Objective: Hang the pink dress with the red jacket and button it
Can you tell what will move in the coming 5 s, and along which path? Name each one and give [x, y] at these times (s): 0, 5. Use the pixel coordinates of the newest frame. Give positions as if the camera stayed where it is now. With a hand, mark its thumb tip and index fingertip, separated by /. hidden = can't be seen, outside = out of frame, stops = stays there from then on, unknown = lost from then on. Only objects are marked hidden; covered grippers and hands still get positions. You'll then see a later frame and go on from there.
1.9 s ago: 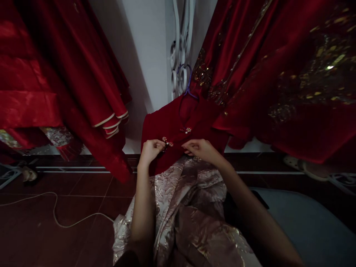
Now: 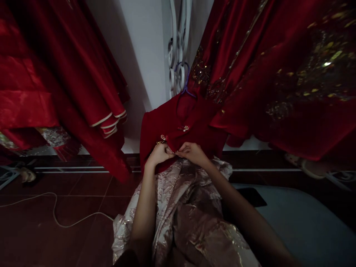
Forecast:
left hand: [174, 156]/[173, 155] [167, 141]/[168, 144]

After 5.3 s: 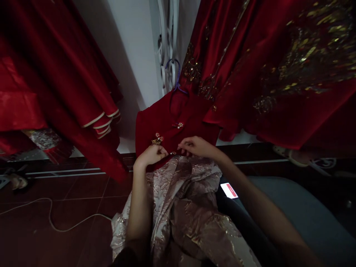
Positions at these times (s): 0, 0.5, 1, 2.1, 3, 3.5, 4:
red jacket with jeweled buttons: [176, 128] [176, 127] [176, 127] [177, 126] [176, 127] [178, 127] [179, 134]
left hand: [167, 155]/[168, 156] [169, 158]/[170, 152] [170, 156]/[167, 154] [171, 145]/[168, 143] [159, 137]/[161, 136] [180, 128]/[179, 125] [184, 129]/[181, 122]
right hand: [180, 148]/[181, 151] [178, 152]/[177, 152] [175, 155]/[174, 152] [177, 150]/[176, 147] [182, 155]/[179, 152] [188, 160]/[185, 155] [189, 163]/[184, 158]

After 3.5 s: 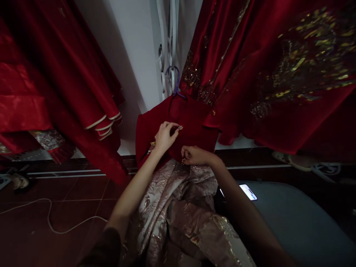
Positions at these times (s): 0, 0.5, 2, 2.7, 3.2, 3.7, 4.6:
red jacket with jeweled buttons: [177, 131] [178, 137] [177, 138] [176, 115] [170, 120] [158, 134] [134, 161]
pink brocade dress: [177, 211] [177, 211] [177, 211] [177, 211] [177, 211] [171, 200] [172, 201]
left hand: [179, 131]/[178, 128] [183, 132]/[180, 125] [177, 130]/[179, 130] [157, 127]/[148, 111] [135, 120]/[137, 120] unknown
right hand: [187, 163]/[183, 158] [187, 165]/[183, 160] [186, 116]/[184, 112] [197, 111]/[200, 117] [207, 108]/[210, 118] [219, 108]/[216, 108] [215, 113]/[212, 110]

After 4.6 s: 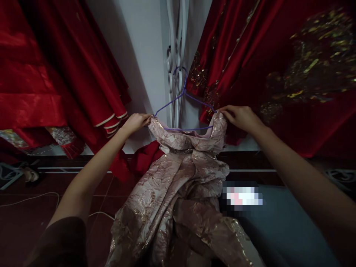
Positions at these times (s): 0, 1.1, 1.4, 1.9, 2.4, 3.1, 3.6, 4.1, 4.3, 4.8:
left hand: [150, 120]/[152, 118] [183, 137]/[182, 137] [180, 142]/[182, 142] [181, 142]/[183, 142] [189, 136]/[191, 137] [141, 132]/[143, 133] [140, 132]/[142, 133] [140, 131]/[142, 133] [140, 132]/[142, 133] [140, 129]/[142, 130]
right hand: [222, 113]/[219, 110] [217, 126]/[215, 126] [239, 128]/[238, 126] [230, 121]/[227, 120] [214, 109]/[213, 106] [217, 103]/[217, 104] stops

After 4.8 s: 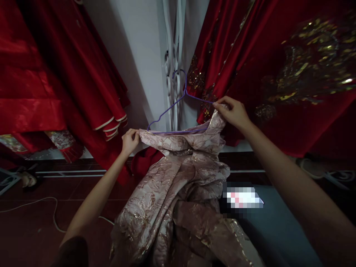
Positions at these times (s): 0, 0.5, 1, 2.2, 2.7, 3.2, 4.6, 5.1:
red jacket with jeweled buttons: [145, 161] [145, 161] [145, 159] [158, 139] [159, 134] [159, 132] [183, 136] [185, 131]
pink brocade dress: [179, 198] [177, 196] [177, 197] [180, 199] [178, 209] stops
purple wire hanger: [184, 114] [181, 114] [181, 115] [182, 117] [182, 95] stops
left hand: [139, 132]/[141, 133] [147, 119]/[151, 122] [148, 153]/[148, 149] [166, 93]/[165, 100] unknown
right hand: [215, 105]/[216, 107] [209, 109]/[210, 112] [208, 110]/[210, 112] [205, 113]/[209, 118] [182, 114]/[181, 114] [182, 121]/[184, 114] [179, 120]/[185, 125] [190, 138]/[191, 132]

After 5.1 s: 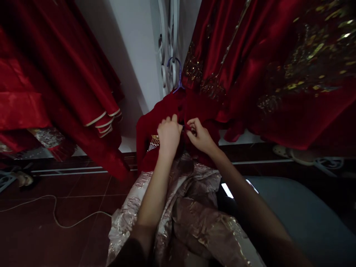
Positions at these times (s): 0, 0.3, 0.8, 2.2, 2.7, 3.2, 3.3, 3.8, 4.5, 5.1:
left hand: [178, 125]/[177, 121] [176, 134]/[175, 129] [175, 137]/[175, 132] [176, 137]/[178, 135] [178, 133]/[181, 128] [176, 133]/[178, 132] [170, 132]/[172, 133] [153, 134]/[154, 136] [159, 140]/[161, 137] [160, 140]/[161, 136]
right hand: [187, 132]/[188, 126] [180, 138]/[183, 131] [181, 135]/[178, 131] [179, 135]/[176, 131] [187, 144]/[188, 125] [193, 145]/[190, 134] [191, 145]/[186, 137] [176, 150]/[178, 146] [179, 148]/[177, 146] [163, 136]/[166, 135]

